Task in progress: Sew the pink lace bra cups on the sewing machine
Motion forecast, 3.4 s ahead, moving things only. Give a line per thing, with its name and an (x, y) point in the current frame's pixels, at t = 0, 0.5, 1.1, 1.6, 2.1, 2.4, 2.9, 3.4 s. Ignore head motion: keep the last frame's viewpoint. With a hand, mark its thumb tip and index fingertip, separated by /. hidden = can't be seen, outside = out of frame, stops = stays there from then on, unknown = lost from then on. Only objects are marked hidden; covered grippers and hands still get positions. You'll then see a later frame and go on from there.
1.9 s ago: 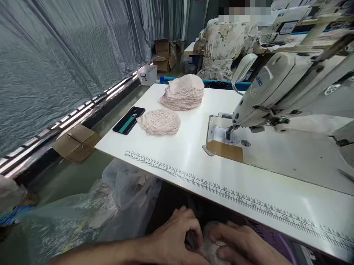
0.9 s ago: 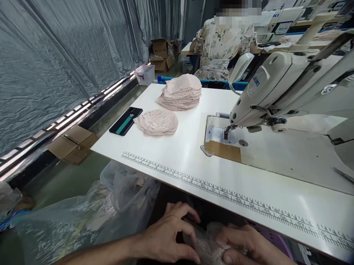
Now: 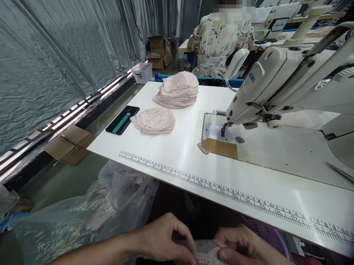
pink lace bra cup with mesh lining: (206, 252) (205, 257) (202, 257) (198, 253) (197, 251) (195, 254) (193, 253) (196, 247)
left hand: outside/(199, 254) outside/(194, 263) outside/(196, 263) outside/(196, 257) outside/(188, 260) outside/(186, 261) (183, 264)/(187, 258) outside/(192, 257)

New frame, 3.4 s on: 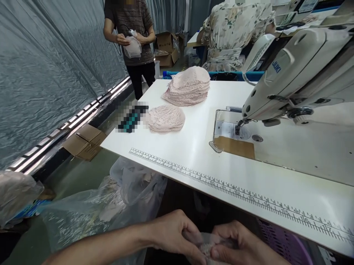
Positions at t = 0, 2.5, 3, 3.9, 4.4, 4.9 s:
pink lace bra cup with mesh lining: (208, 249) hidden hidden (186, 87) (191, 78) (190, 78)

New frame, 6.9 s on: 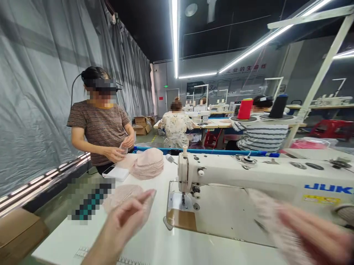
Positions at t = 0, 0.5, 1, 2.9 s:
pink lace cup piece: hidden (210, 223) (228, 235) (228, 235)

